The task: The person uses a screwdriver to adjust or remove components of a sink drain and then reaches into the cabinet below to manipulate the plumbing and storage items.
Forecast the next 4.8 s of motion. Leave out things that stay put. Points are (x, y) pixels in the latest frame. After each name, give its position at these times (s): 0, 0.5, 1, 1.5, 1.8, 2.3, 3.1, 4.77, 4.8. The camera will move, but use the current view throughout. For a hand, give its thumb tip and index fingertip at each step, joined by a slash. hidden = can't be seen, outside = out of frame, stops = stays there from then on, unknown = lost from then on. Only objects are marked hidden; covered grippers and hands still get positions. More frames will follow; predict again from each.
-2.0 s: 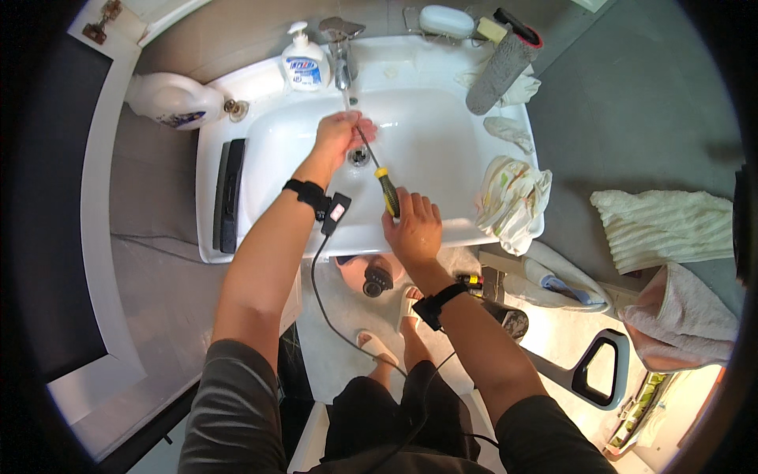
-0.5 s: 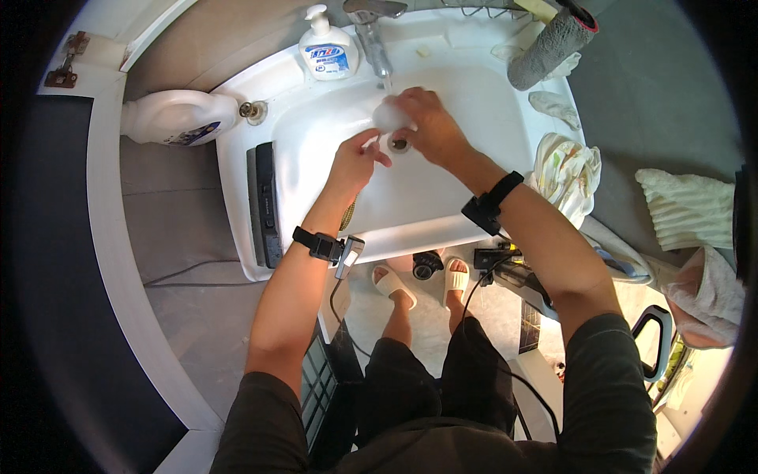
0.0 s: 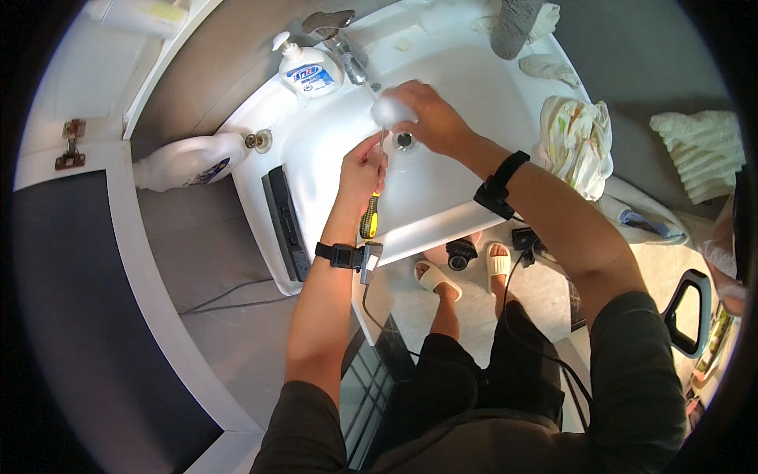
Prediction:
white oval scrub brush: (392, 111) (415, 101) (405, 102) (393, 117) (404, 103) (404, 117) (408, 116) (396, 117) (392, 130)
right hand: (407, 127)/(397, 95) (414, 117)/(411, 86) (402, 123)/(397, 90) (397, 126)/(395, 93) (401, 122)/(399, 88) (403, 130)/(401, 94) (407, 130)/(406, 96) (408, 126)/(399, 95) (409, 128)/(397, 99)

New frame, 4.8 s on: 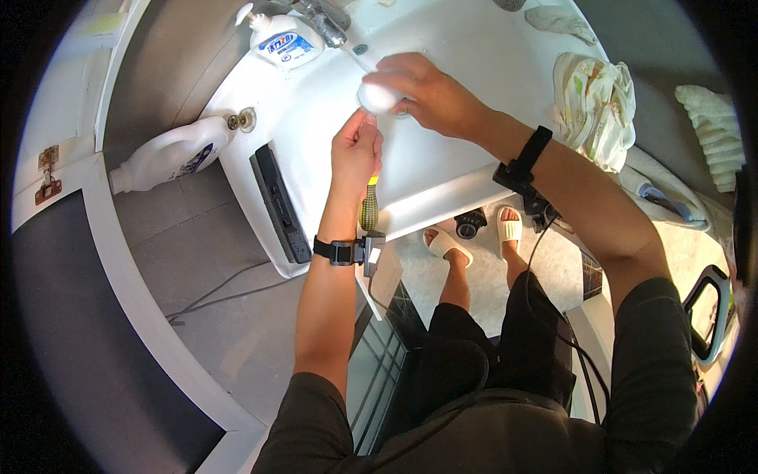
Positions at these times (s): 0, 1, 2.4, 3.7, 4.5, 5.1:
yellow and black screwdriver: (373, 180) (369, 189) (359, 159) (368, 164) (369, 167) (375, 174)
white oval scrub brush: (380, 95) (399, 71) (373, 69) (379, 59) (364, 83) (392, 57)
left hand: (374, 122)/(379, 104) (375, 133)/(381, 113) (365, 107)/(360, 83) (365, 110)/(367, 88) (367, 114)/(370, 91) (373, 122)/(376, 98)
right hand: (400, 91)/(382, 61) (423, 86)/(384, 78) (396, 71)/(365, 53) (395, 68)/(372, 43) (389, 86)/(359, 71) (417, 64)/(374, 58)

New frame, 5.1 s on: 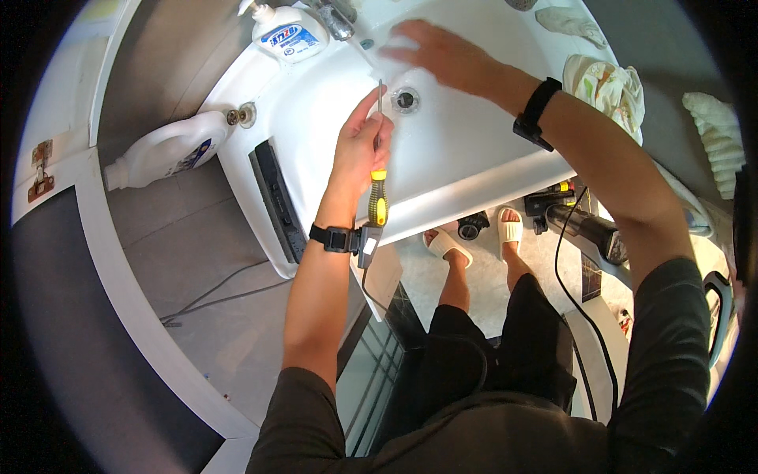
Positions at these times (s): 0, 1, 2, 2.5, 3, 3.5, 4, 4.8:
yellow and black screwdriver: (379, 172) (393, 158) (402, 136) (352, 177) (330, 201) (345, 191) (418, 212) (534, 257)
white oval scrub brush: (400, 53) (421, 137) (462, 124) outside outside outside outside hidden
left hand: (379, 119)/(382, 95) (368, 99)/(371, 73) (345, 89)/(343, 56) (305, 104)/(315, 95) (274, 124)/(290, 126) (261, 153)/(272, 145) (307, 182)/(318, 175) (297, 10)/outside
right hand: (425, 61)/(382, 53) (434, 116)/(407, 116) (464, 116)/(459, 89) outside outside (389, 132)/(367, 84) (444, 226)/(443, 212) (538, 275)/(538, 271)

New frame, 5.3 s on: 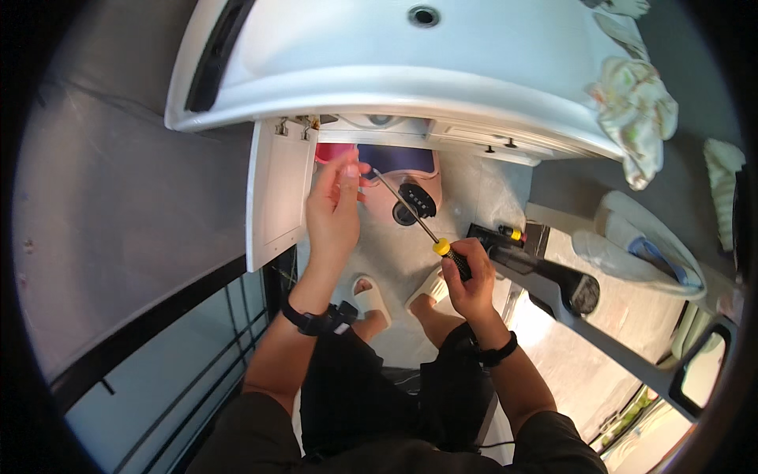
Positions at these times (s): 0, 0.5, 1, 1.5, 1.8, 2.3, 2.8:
yellow and black screwdriver: (436, 241) (424, 180) (452, 186) (431, 179) (447, 180) (439, 173) (458, 169)
left hand: (347, 160)/(356, 154) (356, 141)/(369, 142) (387, 156)/(391, 163) (372, 151)/(378, 160) (379, 153)/(388, 157) (375, 148)/(384, 147) (380, 149)/(392, 143)
right hand: (448, 258)/(454, 249) (441, 195)/(443, 181) (469, 194)/(470, 185) (445, 199)/(453, 186) (465, 192)/(469, 195) (454, 194)/(465, 182) (472, 190)/(482, 176)

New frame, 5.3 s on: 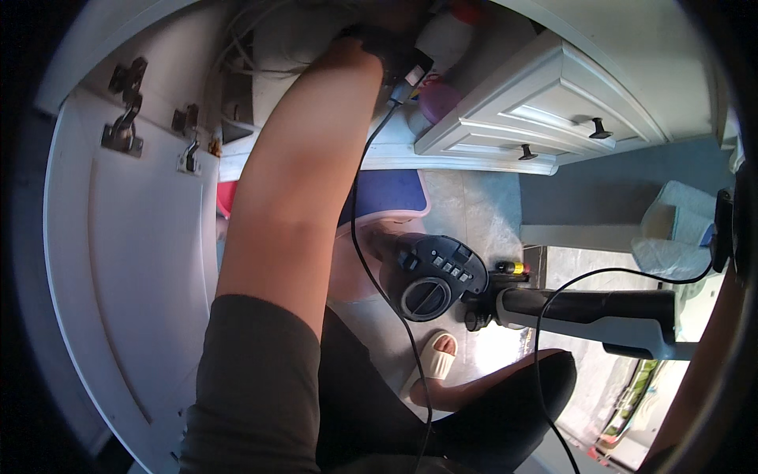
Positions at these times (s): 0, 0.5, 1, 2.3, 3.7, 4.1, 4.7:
white bottle with red cap: (443, 43) (443, 43) (443, 43) (443, 43) (326, 32) stops
left hand: (429, 16)/(416, 0) (433, 10)/outside (436, 5)/outside (472, 2)/outside outside (346, 14)/outside (453, 12)/outside

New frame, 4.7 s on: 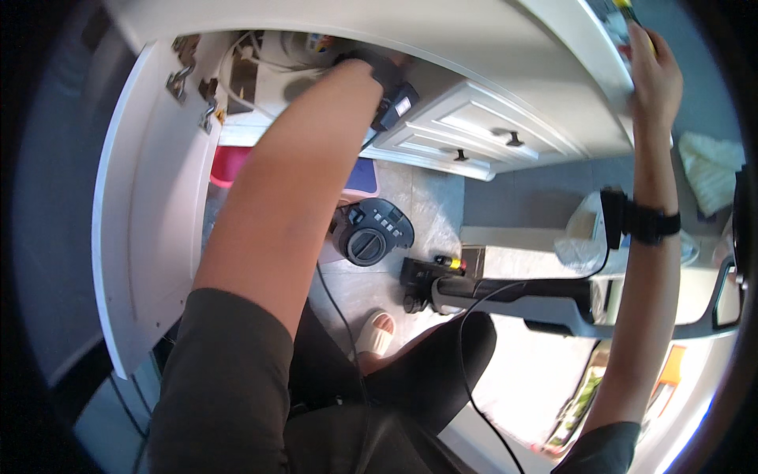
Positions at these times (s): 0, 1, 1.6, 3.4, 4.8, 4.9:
left hand: (420, 44)/(412, 28) (413, 32)/(408, 18) (422, 28)/(418, 16) (414, 47)/(416, 33) (418, 17)/(421, 4) (412, 15)/(419, 6)
right hand: (631, 26)/(631, 27) (629, 32)/(631, 43) (624, 28)/(627, 36) unknown

